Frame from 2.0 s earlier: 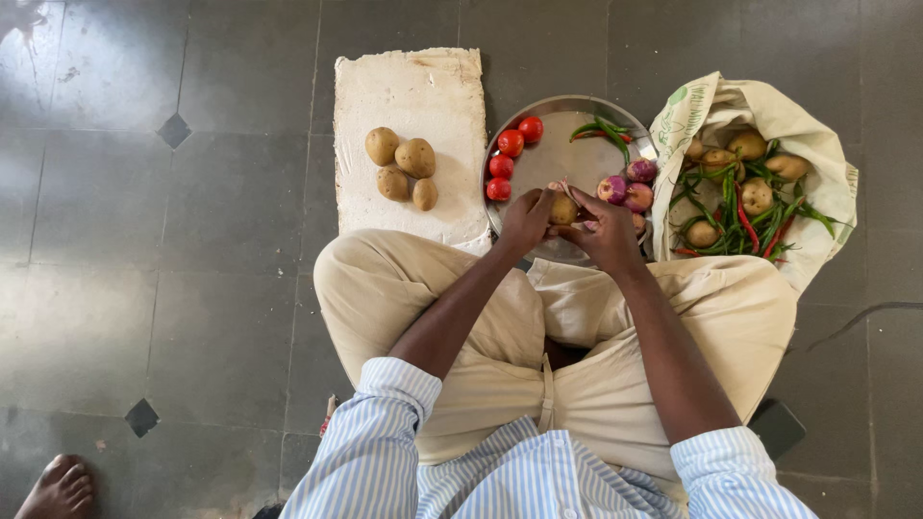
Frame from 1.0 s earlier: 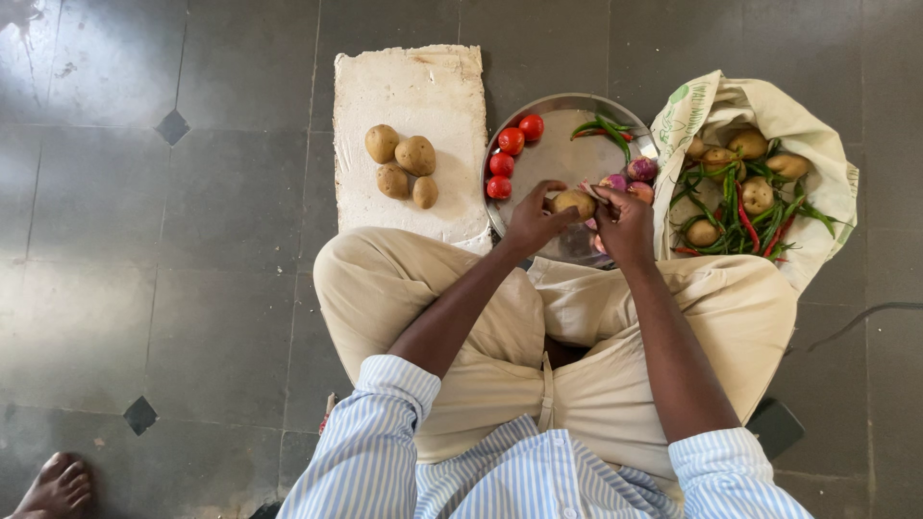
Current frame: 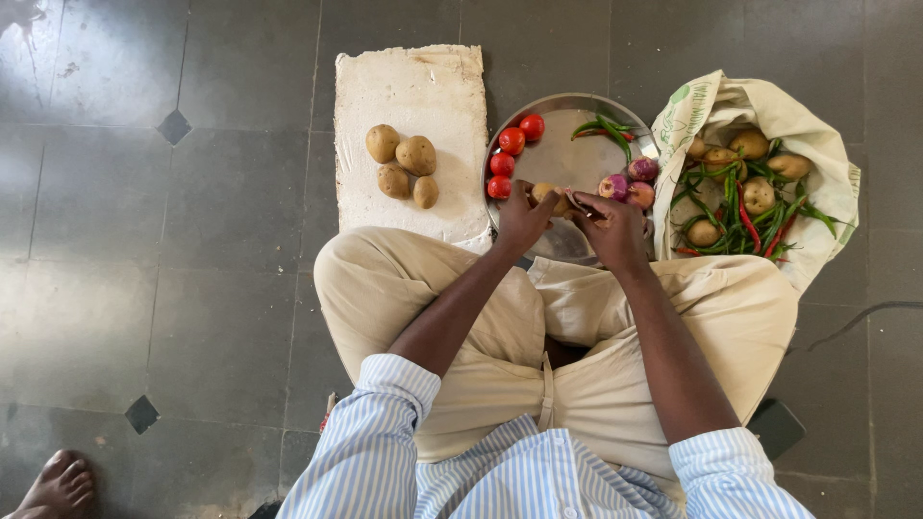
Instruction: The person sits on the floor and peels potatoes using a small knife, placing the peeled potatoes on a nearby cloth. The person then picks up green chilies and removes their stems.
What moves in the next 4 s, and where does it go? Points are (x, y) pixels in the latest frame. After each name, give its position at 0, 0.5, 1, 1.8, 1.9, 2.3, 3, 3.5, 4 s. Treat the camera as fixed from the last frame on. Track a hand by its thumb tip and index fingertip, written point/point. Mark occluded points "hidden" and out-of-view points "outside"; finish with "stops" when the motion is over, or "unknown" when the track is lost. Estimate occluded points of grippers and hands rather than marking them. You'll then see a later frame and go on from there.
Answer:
light brown potato: (551, 199) (565, 208) (566, 200) (567, 197) (556, 196) (561, 197) (563, 211) (558, 203) (570, 222)
left hand: (557, 193)/(536, 193) (570, 222)/(552, 189) (565, 219)/(565, 185) (567, 213)/(558, 181) (559, 213)/(549, 183) (558, 193)/(553, 188) (563, 197)/(547, 211) (558, 188)/(551, 188) (582, 213)/(561, 210)
right hand: (573, 214)/(574, 189) (589, 202)/(587, 184) (589, 210)/(578, 188) (583, 219)/(574, 204) (587, 214)/(579, 192) (565, 220)/(567, 192) (555, 234)/(570, 184) (563, 231)/(571, 183) (583, 209)/(583, 196)

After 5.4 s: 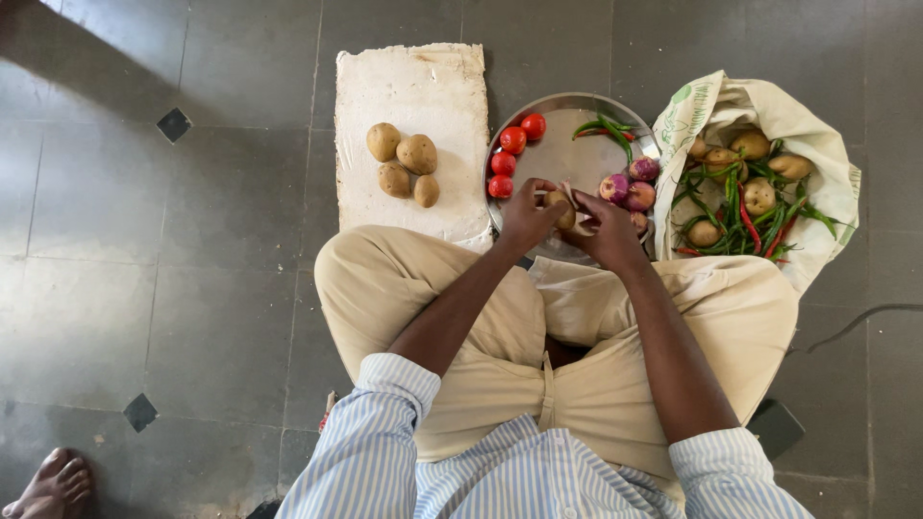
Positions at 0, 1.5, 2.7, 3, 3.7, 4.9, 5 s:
left hand: (564, 205)/(551, 189) (565, 193)/(531, 191) (557, 195)/(532, 185) (557, 192)/(538, 187) (560, 196)/(534, 195) (562, 196)/(533, 192) (561, 195)/(533, 187)
right hand: (562, 233)/(570, 189) (576, 215)/(573, 191) (564, 222)/(570, 190) (564, 219)/(574, 187) (556, 228)/(574, 189) (575, 213)/(576, 189) (563, 227)/(570, 187)

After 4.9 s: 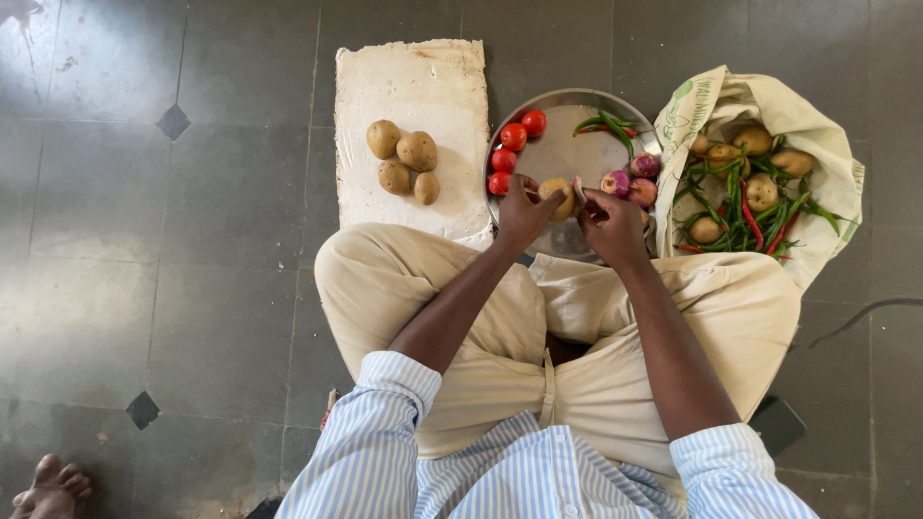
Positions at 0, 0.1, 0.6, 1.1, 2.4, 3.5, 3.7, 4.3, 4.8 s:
left hand: (563, 193)/(534, 190) (562, 192)/(534, 184) (564, 191)/(535, 189) (561, 186)/(534, 184) (559, 194)/(547, 212) (559, 193)/(543, 184) (560, 195)/(537, 187) (568, 200)/(541, 185) (560, 190)/(553, 180)
right hand: (576, 210)/(577, 187) (564, 225)/(571, 184) (577, 208)/(583, 191) (573, 210)/(577, 190) (559, 225)/(578, 190) (570, 218)/(575, 190) (573, 216)/(576, 191) (555, 230)/(565, 193) (561, 230)/(570, 187)

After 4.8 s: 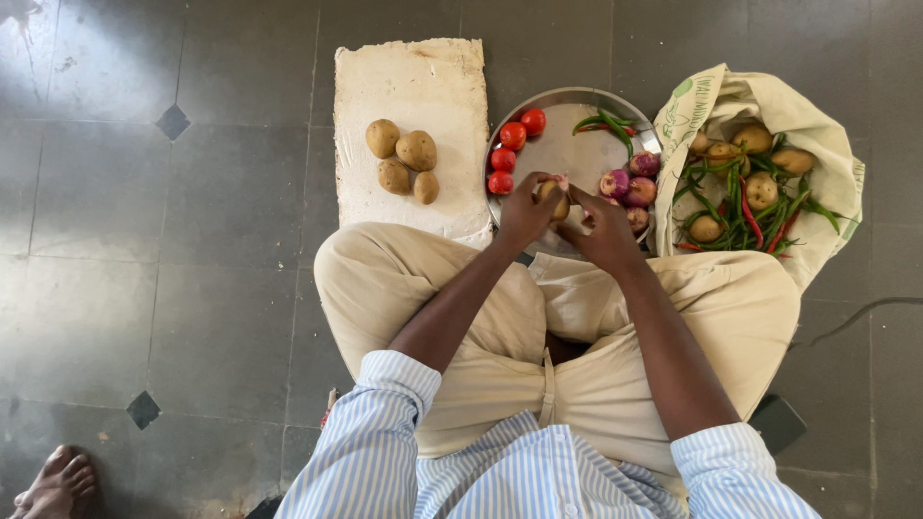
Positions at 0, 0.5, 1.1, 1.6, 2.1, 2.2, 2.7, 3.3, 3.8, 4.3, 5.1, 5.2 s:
light brown potato: (554, 200) (559, 208) (556, 203) (567, 213) (572, 220) (572, 219) (567, 208) (557, 206) (560, 203) (567, 213) stops
left hand: (560, 189)/(552, 179) (571, 211)/(554, 187) (575, 208)/(548, 195) (572, 212)/(558, 184) (579, 220)/(567, 199) (581, 221)/(569, 199) (565, 202)/(555, 186) (558, 190)/(544, 193) (557, 187)/(548, 193) (563, 207)/(562, 198) (563, 208)/(557, 204) (572, 214)/(564, 210)
right hand: (561, 229)/(570, 185) (561, 234)/(566, 191) (564, 222)/(571, 191) (563, 229)/(576, 207) (563, 231)/(585, 224) (565, 229)/(587, 223) (556, 232)/(564, 190) (558, 224)/(570, 193) (561, 225)/(564, 186) (564, 231)/(565, 197) (559, 235)/(566, 198) (561, 240)/(569, 212)

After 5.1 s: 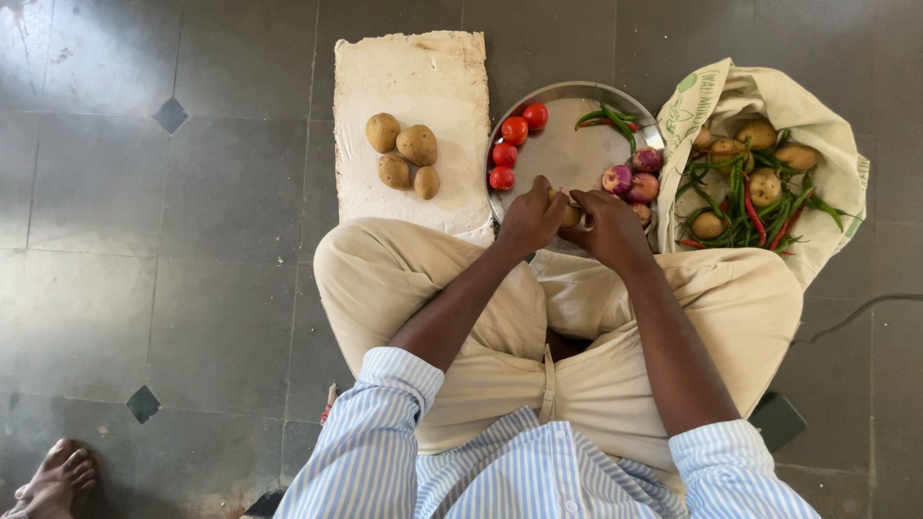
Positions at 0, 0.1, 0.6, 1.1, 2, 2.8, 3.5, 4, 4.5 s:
light brown potato: (567, 212) (569, 215) (582, 207) (581, 210) (585, 208) (562, 199) (558, 199) (564, 201) (574, 208)
left hand: (565, 205)/(559, 201) (574, 211)/(566, 207) (576, 212)/(582, 186) (586, 220)/(589, 202) (590, 209)/(580, 191) (569, 188)/(544, 204) (562, 182)/(536, 203) (561, 183)/(544, 196) (570, 185)/(555, 204)
right hand: (561, 232)/(568, 195) (563, 238)/(571, 210) (568, 234)/(575, 218) (569, 232)/(572, 216) (576, 220)/(596, 198) (564, 216)/(574, 191) (567, 223)/(570, 192) (557, 218)/(579, 207) (562, 227)/(576, 216)

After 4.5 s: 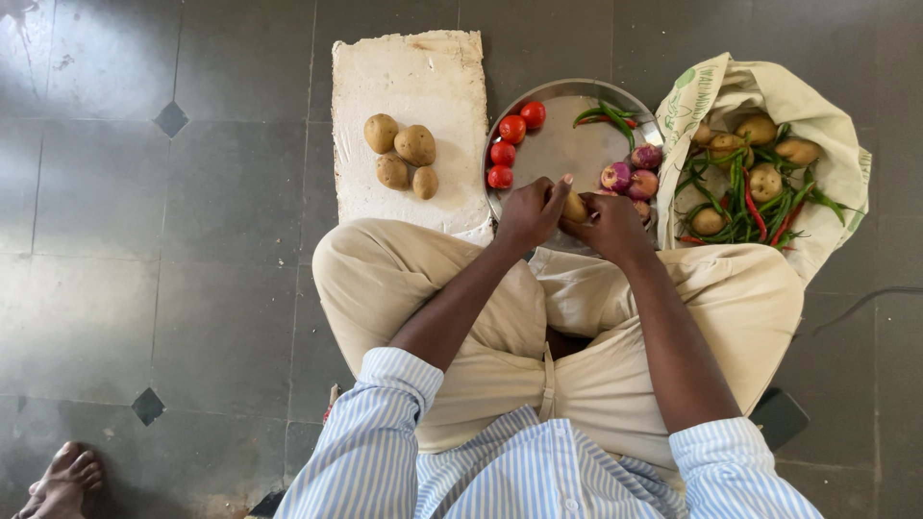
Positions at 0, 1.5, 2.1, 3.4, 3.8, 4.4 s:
light brown potato: (573, 206) (558, 194) (564, 202) (554, 190) (515, 159) (463, 179)
small pale knife: hidden (577, 195) (572, 193) (578, 196) (563, 223) (563, 218)
left hand: (568, 183)/(553, 202) (560, 192)/(547, 174) (557, 205)/(563, 193) (573, 186)/(541, 175) (525, 172)/(503, 138) (412, 207)/(389, 182)
right hand: (561, 225)/(574, 214) (562, 217)/(561, 195) (558, 220)/(561, 186) (566, 205)/(580, 203) (557, 217)/(569, 222) (553, 216)/(567, 215)

